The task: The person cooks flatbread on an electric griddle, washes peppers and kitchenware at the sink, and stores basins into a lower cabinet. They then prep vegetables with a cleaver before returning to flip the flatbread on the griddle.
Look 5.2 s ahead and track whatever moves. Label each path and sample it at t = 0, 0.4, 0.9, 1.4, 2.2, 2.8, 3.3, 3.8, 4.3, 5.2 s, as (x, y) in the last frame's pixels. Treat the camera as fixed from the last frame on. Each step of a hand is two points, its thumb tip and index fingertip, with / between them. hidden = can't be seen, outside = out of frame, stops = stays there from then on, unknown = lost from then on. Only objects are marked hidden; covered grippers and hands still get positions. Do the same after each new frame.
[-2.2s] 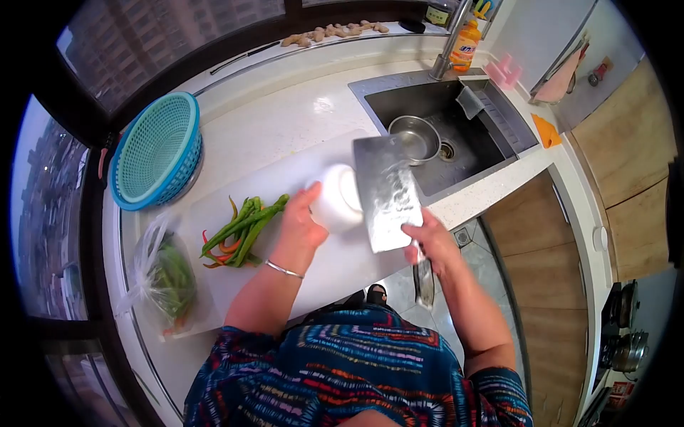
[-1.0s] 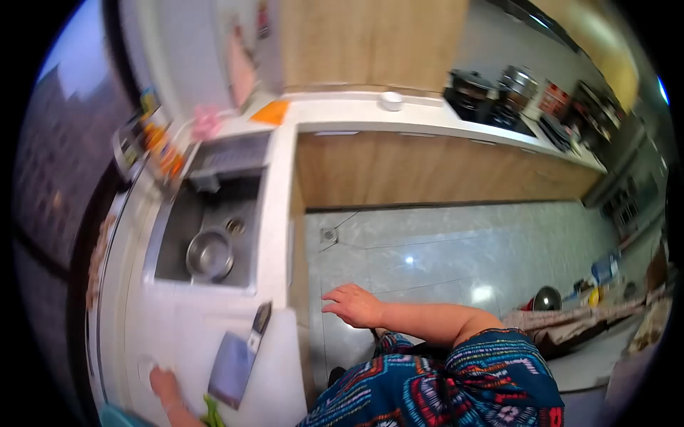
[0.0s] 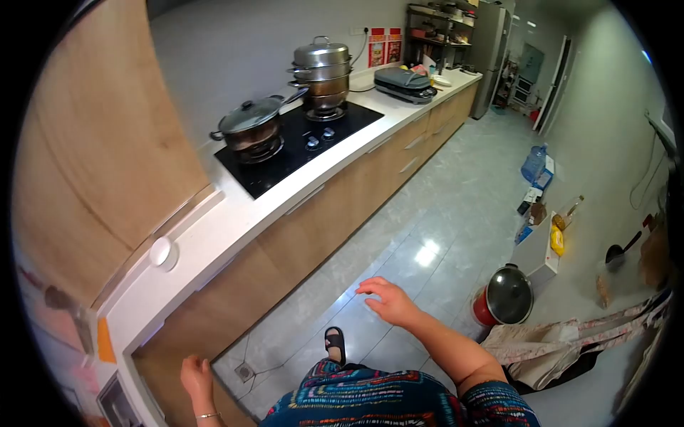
grey electric griddle lid: (402, 79) (402, 79) (402, 79) (402, 79) (405, 79) (405, 73) (373, 55) (379, 50) stops
wooden spatula: hidden (433, 86) (433, 86) (433, 86) (426, 81) (434, 71) (428, 63) (429, 70) (430, 71) (420, 73)
left hand: (206, 363)/(198, 361) (339, 193)/(337, 189) (409, 124)/(408, 123) (407, 85)/(406, 83) (411, 81)/(408, 78) (402, 65)/(400, 66) (364, 37)/(364, 41) (380, 43)/(375, 43) (416, 84)/(413, 82) (409, 72)/(400, 72)
right hand: (369, 301)/(361, 292) (458, 259)/(458, 252) (496, 172)/(494, 169) (467, 119)/(465, 117) (438, 90)/(436, 88) (447, 79)/(447, 80) (438, 66)/(437, 66) (441, 74)/(440, 74) (442, 75)/(441, 76) (420, 77)/(418, 77)

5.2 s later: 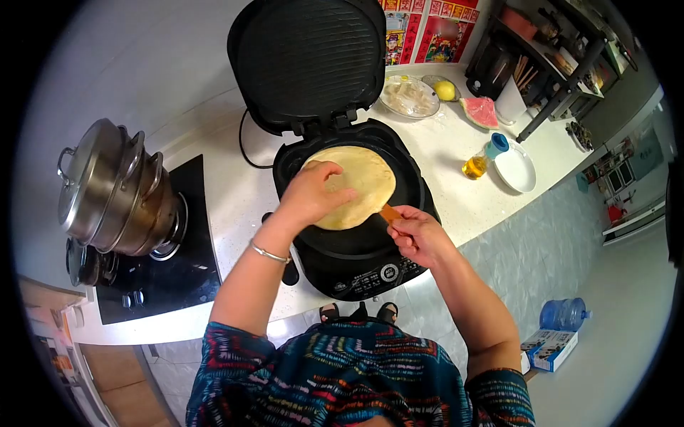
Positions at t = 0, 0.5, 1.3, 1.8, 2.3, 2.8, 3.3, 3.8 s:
grey electric griddle lid: (307, 59) (307, 59) (307, 59) (307, 59) (307, 59) (307, 59) (296, 76) (303, 68)
wooden spatula: (391, 216) (416, 166) (437, 222) (438, 221) (471, 199) (446, 190) stops
round flatbread: (347, 188) (348, 197) (374, 185) (365, 190) (352, 200) stops
left hand: (353, 195)/(337, 171) (304, 169)/(335, 167) (366, 122)/(357, 135) (352, 201)/(350, 183) (331, 215)/(331, 188) (244, 105)/(235, 100) (213, 17)/(224, 24) (232, 20)/(239, 26)
right hand: (394, 222)/(390, 213) (452, 215)/(449, 196) (458, 248)/(455, 235) (464, 254)/(462, 249) (487, 256)/(488, 237) (455, 225)/(458, 217) (381, 298)/(393, 297) (380, 301)/(388, 301)

